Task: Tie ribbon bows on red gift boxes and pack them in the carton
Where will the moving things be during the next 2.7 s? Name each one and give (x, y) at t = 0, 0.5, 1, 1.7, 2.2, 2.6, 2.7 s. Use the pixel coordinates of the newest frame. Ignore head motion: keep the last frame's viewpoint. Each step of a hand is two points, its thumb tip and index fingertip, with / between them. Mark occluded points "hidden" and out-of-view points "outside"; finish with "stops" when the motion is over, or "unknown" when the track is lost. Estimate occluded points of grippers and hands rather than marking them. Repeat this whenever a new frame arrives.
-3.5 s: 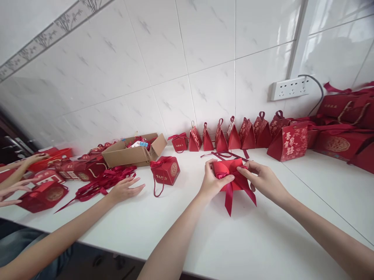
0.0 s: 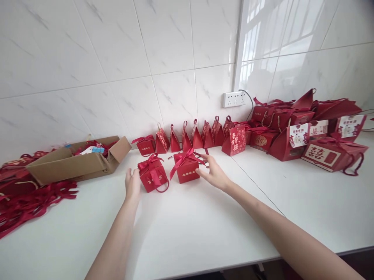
red gift box with ribbon bow: (188, 168) (185, 169) (194, 187) (189, 186) stops
left hand: (139, 166)/(138, 165) (176, 172)/(170, 162) (181, 172)/(176, 179) (175, 172)/(173, 181) (174, 173)/(173, 181) (177, 170)/(175, 178) (178, 170)/(176, 177)
right hand: (197, 169)/(199, 156) (195, 165)/(195, 158) (197, 161)/(201, 167) (194, 165)/(202, 175) (195, 165)/(198, 174) (200, 188)/(194, 159) (199, 192)/(193, 159)

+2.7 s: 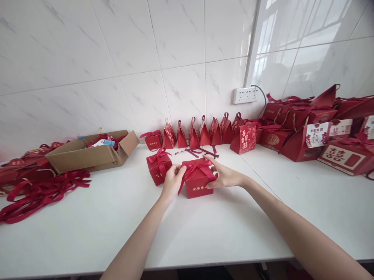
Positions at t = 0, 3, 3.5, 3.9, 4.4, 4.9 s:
red gift box with cord handles and ribbon: (159, 168) (159, 168) (159, 168) (159, 168) (159, 168) (172, 174)

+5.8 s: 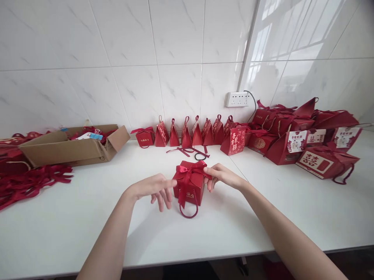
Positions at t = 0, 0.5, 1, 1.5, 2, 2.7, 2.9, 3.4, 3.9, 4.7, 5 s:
red gift box with cord handles and ribbon: (189, 185) (196, 182) (198, 179) (193, 181) (182, 178) (183, 180) (184, 179) (184, 183) (182, 186) (186, 185) (186, 185)
left hand: (179, 180)/(171, 200) (163, 158)/(158, 165) (132, 152)/(131, 155) (159, 109)/(162, 115) (148, 104)/(153, 105) (183, 171)/(178, 172) (178, 170)/(176, 170) (179, 172)/(180, 176) (175, 171)/(173, 168) (176, 169)/(178, 172) (176, 169)/(178, 171)
right hand: (201, 168)/(207, 184) (221, 153)/(228, 165) (250, 144)/(256, 156) (207, 121)/(197, 126) (208, 142)/(201, 147) (185, 168)/(182, 172) (185, 170)/(183, 173) (189, 174)/(187, 176) (186, 175)/(187, 174) (189, 169)/(189, 168) (188, 171)/(188, 169)

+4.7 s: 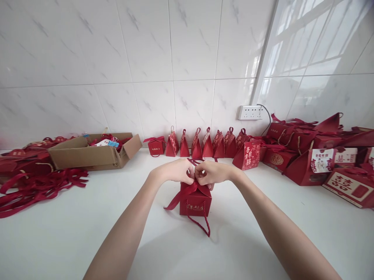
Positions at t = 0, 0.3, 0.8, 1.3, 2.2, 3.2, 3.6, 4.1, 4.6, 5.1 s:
red gift box with cord handles and ribbon: (195, 199) (196, 199) (198, 198) (199, 199) (196, 203) (197, 203) (197, 202) (196, 203) (196, 207) (205, 220)
left hand: (188, 182)/(191, 185) (189, 182)/(190, 184) (188, 183)/(189, 183) (195, 182)/(192, 184) (191, 187)/(190, 184) (195, 173)/(191, 178) (192, 156)/(189, 160) (185, 146)/(182, 143) (187, 137)/(186, 141) (193, 136)/(189, 143)
right hand: (202, 183)/(202, 182) (201, 185)/(201, 183) (204, 185)/(203, 184) (198, 184)/(200, 185) (204, 183)/(204, 183) (202, 182)/(210, 181) (210, 162)/(213, 165) (208, 141)/(212, 146) (208, 138)/(214, 141) (212, 132)/(216, 140)

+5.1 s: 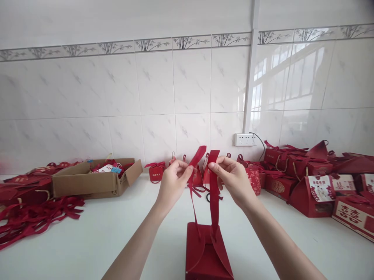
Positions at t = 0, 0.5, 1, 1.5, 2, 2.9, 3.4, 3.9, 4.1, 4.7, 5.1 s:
red gift box with cord handles and ribbon: (207, 255) (209, 256) (213, 251) (215, 251) (212, 248) (213, 249) (213, 248) (215, 250) stops
left hand: (193, 165)/(190, 171) (197, 168)/(191, 178) (205, 175)/(208, 166) (217, 183)/(217, 176) (201, 167)/(202, 171) (206, 185)/(214, 187) (202, 181)/(209, 182) (188, 197)/(189, 199) (192, 194)/(194, 195) (189, 203)/(190, 203) (195, 232)/(191, 261)
right hand: (209, 163)/(214, 170) (213, 161)/(218, 169) (216, 162)/(217, 166) (208, 168)/(211, 173) (213, 180)/(210, 169) (205, 191)/(203, 199) (208, 173)/(205, 180) (214, 202)/(211, 200) (201, 211)/(197, 199) (190, 211)/(189, 209) (200, 183)/(200, 194)

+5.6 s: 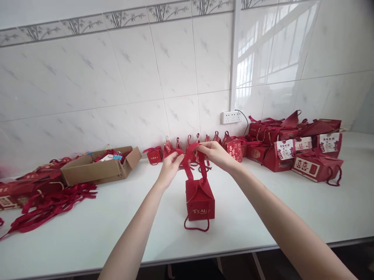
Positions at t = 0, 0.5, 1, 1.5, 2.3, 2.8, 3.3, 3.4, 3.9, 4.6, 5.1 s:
red gift box with cord handles and ribbon: (200, 200) (200, 195) (197, 189) (197, 189) (198, 192) (198, 191) (198, 191) (198, 191) (200, 196) (200, 200) (198, 200)
left hand: (185, 154)/(185, 158) (194, 139)/(198, 143) (195, 143)/(197, 153) (187, 134)/(191, 143) (192, 140)/(190, 152) (191, 140)/(181, 154) (189, 140)/(181, 154) (189, 139)/(181, 154) (171, 168)/(170, 182) (187, 189)/(183, 200) (185, 189)/(178, 198)
right hand: (194, 147)/(192, 153) (197, 136)/(199, 147) (191, 142)/(199, 143) (191, 150)/(193, 156) (199, 150)/(195, 147) (200, 147)/(195, 143) (198, 147)/(192, 145) (197, 147)/(190, 145) (227, 155)/(229, 149) (207, 183)/(211, 192) (207, 182)/(216, 193)

